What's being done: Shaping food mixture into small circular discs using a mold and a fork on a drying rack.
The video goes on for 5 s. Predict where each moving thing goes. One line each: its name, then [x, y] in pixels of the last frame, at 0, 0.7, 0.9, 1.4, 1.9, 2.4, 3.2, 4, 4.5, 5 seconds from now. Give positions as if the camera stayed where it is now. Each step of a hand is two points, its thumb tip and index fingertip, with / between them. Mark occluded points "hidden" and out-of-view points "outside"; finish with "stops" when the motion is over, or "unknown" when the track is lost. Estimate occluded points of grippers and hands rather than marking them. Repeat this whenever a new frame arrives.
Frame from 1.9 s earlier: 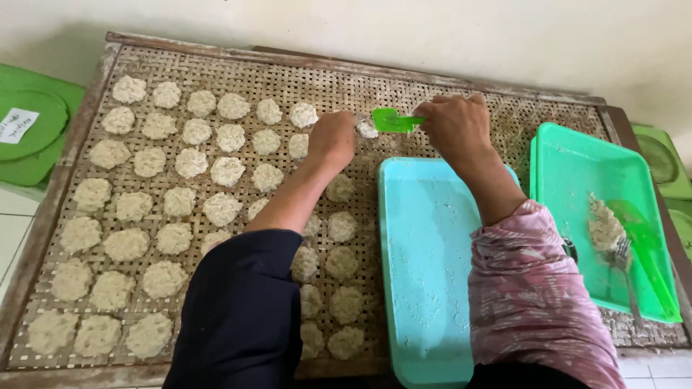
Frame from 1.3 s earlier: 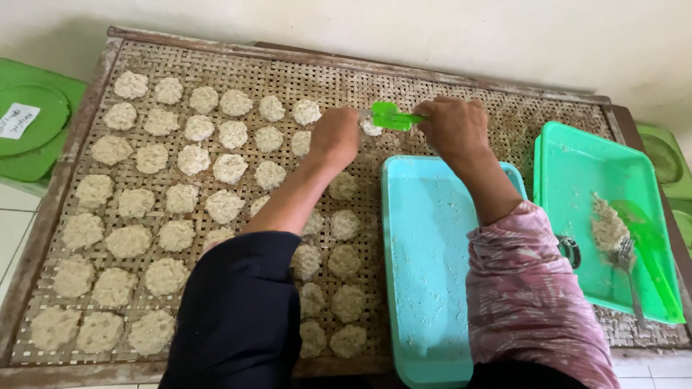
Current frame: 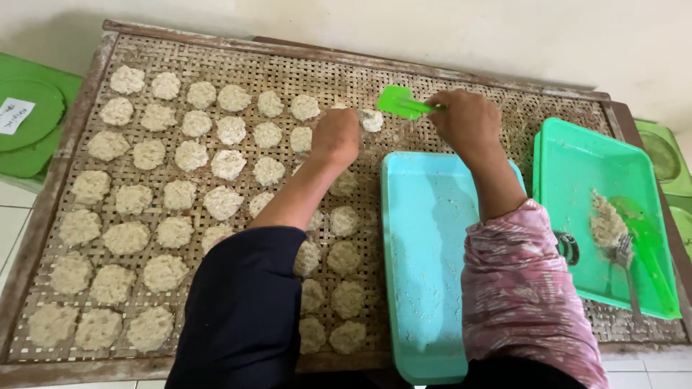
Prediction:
light green plastic spatula: [413, 106] [410, 108] [417, 122] [489, 149] [508, 273] [561, 304] [547, 221] [554, 222] [446, 315] [484, 319]
metal fork: [362, 113] [355, 110] [355, 110] [373, 131] [420, 229] [422, 287] [353, 292] [321, 297] [329, 292] [361, 307]
dark metal ring mold: [564, 247] [564, 247] [564, 247] [564, 247] [564, 247] [564, 247] [564, 247] [505, 278] [449, 307] [457, 312]
dark metal ring mold: [569, 250] [569, 250] [569, 250] [569, 250] [569, 250] [569, 250] [569, 250] [504, 291] [461, 318] [471, 325]
left hand: [347, 139]/[349, 142] [338, 129]/[343, 130] [340, 131]/[345, 133] [361, 147]/[369, 131] [402, 250]/[417, 230] [403, 316]/[414, 288] [348, 348]/[338, 319] [314, 344]/[310, 319] [318, 332]/[316, 310] [344, 341]/[346, 318]
right hand: [437, 115]/[432, 105] [436, 116]/[431, 106] [441, 127]/[436, 118] [527, 174]/[525, 156] [542, 305]/[529, 287] [568, 348]/[572, 323] [561, 248]/[571, 246] [568, 247]/[590, 233] [463, 351]/[473, 313] [499, 353]/[505, 330]

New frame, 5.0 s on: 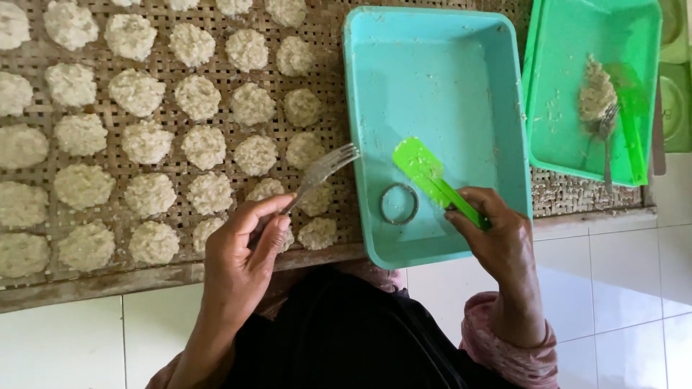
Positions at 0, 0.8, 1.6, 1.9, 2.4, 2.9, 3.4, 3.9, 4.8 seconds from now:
light green plastic spatula: [441, 187] [468, 184] [484, 218] [499, 190] [451, 170] [446, 175] [464, 175] [612, 143] [576, 49]
metal fork: [306, 186] [336, 206] [337, 208] [343, 209] [340, 209] [338, 209] [341, 209] [347, 194] [349, 190]
dark metal ring mold: [427, 193] [442, 205] [442, 205] [442, 205] [445, 208] [443, 208] [433, 205] stops
left hand: [288, 223]/[289, 199] [313, 238]/[315, 217] [314, 241]/[316, 219] [321, 239]/[323, 217] [316, 240]/[318, 219] [315, 240]/[317, 219] [319, 240]/[321, 218] [320, 227]/[326, 206] [324, 221]/[328, 201]
right hand: [450, 219]/[460, 198] [482, 213]/[487, 195] [510, 250]/[512, 223] [520, 225]/[522, 202] [461, 205]/[464, 187] [458, 210]/[462, 195] [476, 203]/[481, 189] [597, 170]/[621, 165] [564, 85]/[567, 88]

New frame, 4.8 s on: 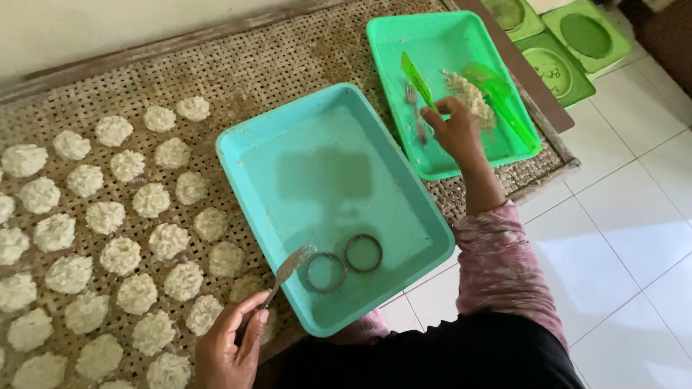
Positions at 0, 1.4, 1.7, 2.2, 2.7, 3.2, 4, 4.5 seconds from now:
light green plastic spatula: [421, 84] [496, 133] [478, 137] [398, 247] [358, 278] [361, 279] [357, 273] [377, 277]
metal fork: [279, 281] [282, 288] [280, 287] [260, 294] [281, 308] [286, 310] [296, 312] [297, 311]
scoop of pale food mixture: hidden [464, 118] [445, 125] [354, 253] [324, 282] [330, 286] [321, 283] [322, 279]
left hand: [265, 319]/[264, 298] [267, 326]/[267, 306] [267, 326]/[264, 306] [252, 333]/[248, 311] [268, 343]/[265, 324] [273, 345]/[272, 328] [283, 344]/[281, 327] [286, 344]/[281, 326]
right hand: [426, 112]/[434, 111] [505, 149]/[501, 139] [493, 151]/[490, 139] [432, 261]/[413, 242] [397, 284]/[377, 275] [402, 284]/[382, 273] [394, 284]/[375, 269] [414, 288]/[398, 270]

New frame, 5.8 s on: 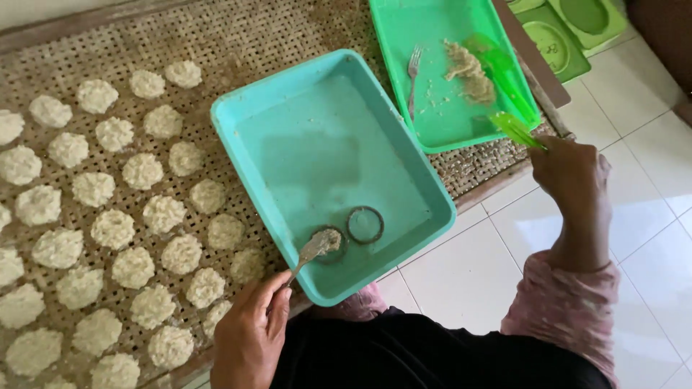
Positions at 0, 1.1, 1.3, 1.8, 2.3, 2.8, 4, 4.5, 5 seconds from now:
light green plastic spatula: [522, 134] [508, 100] [500, 99] [530, 93] [530, 99] [521, 105] [369, 225] [367, 222] [373, 226]
metal fork: [303, 260] [303, 255] [302, 256] [302, 259] [303, 261] [301, 258] [336, 240] stops
scoop of pale food mixture: hidden [477, 85] [472, 80] [508, 61] [511, 65] [512, 68] [356, 217] stops
left hand: [287, 297]/[287, 275] [288, 290]/[287, 270] [288, 291]/[287, 271] [288, 293]/[287, 273] [289, 294]/[288, 274] [288, 292]/[288, 274] [324, 267]/[321, 247] stops
right hand: [535, 149]/[535, 145] [515, 120]/[517, 111] [511, 124]/[512, 110] [533, 122]/[540, 105] [528, 127]/[537, 110] [526, 136]/[534, 117] [432, 231]/[423, 218] [434, 230]/[426, 216] [438, 241]/[429, 224]

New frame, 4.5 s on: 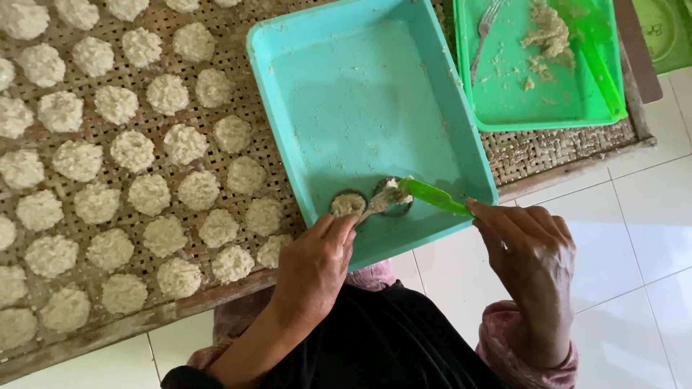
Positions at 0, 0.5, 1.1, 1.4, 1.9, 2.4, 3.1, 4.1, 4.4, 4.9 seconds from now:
light green plastic spatula: [443, 201] [445, 207] [447, 218] [452, 231] [471, 238] [594, 132] [589, 133] stops
metal fork: [369, 212] [368, 211] [376, 209] [380, 211] [356, 221] [367, 216] [369, 215] [348, 211] [333, 210] [342, 226]
metal fork: [481, 38] [481, 38] [481, 38] [481, 38] [481, 38] [481, 38] [481, 38] [506, 49] outside [455, 179]
left hand: [350, 238]/[354, 217] [348, 235]/[351, 216] [356, 235]/[360, 216] [353, 241]/[360, 217] [336, 252]/[339, 231] [346, 247]/[348, 224] [349, 244]/[353, 221] [330, 243]/[331, 219] [314, 241]/[315, 218] [323, 254]/[322, 232]
right hand: [478, 222]/[474, 205] [480, 234]/[475, 214] [474, 246]/[478, 216] [484, 260]/[488, 232] [488, 249]/[484, 238] [568, 131]/[570, 123] outside/[682, 105] [506, 56]/[528, 82] [592, 12]/[596, 15] [502, 214]/[511, 198]

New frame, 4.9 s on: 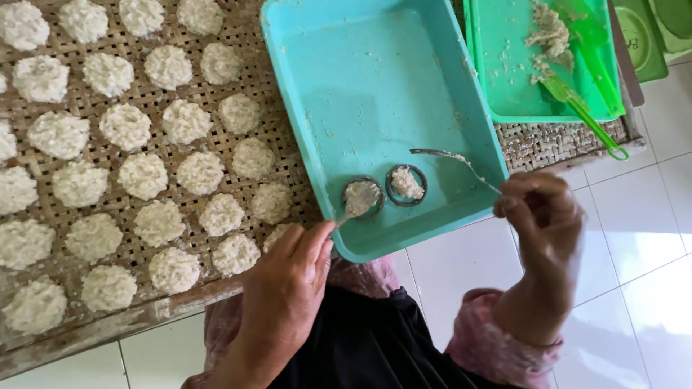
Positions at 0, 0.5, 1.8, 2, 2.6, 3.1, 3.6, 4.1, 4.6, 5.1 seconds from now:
metal fork: [347, 215] [372, 213] [379, 204] [381, 205] [385, 206] [380, 200] [380, 205] [380, 201] [381, 201] [395, 206]
metal fork: [467, 164] [488, 177] [487, 197] [489, 200] [490, 197] [477, 199] [471, 195] [469, 197] [472, 197] [479, 209]
left hand: [327, 244]/[327, 221] [347, 242]/[351, 218] [358, 228]/[361, 205] [360, 227]/[363, 209] [362, 229]/[367, 211] [354, 227]/[358, 208] [354, 233]/[357, 212] [352, 230]/[359, 208] [354, 226]/[360, 206] [361, 239]/[377, 213]
right hand: [504, 204]/[514, 187] [531, 229]/[546, 212] [495, 201]/[519, 191] [505, 212]/[532, 204] [491, 209]/[509, 203] [483, 214]/[495, 207] [473, 211]/[484, 202] [472, 211]/[480, 204] [475, 214]/[481, 206] [485, 221]/[493, 214]

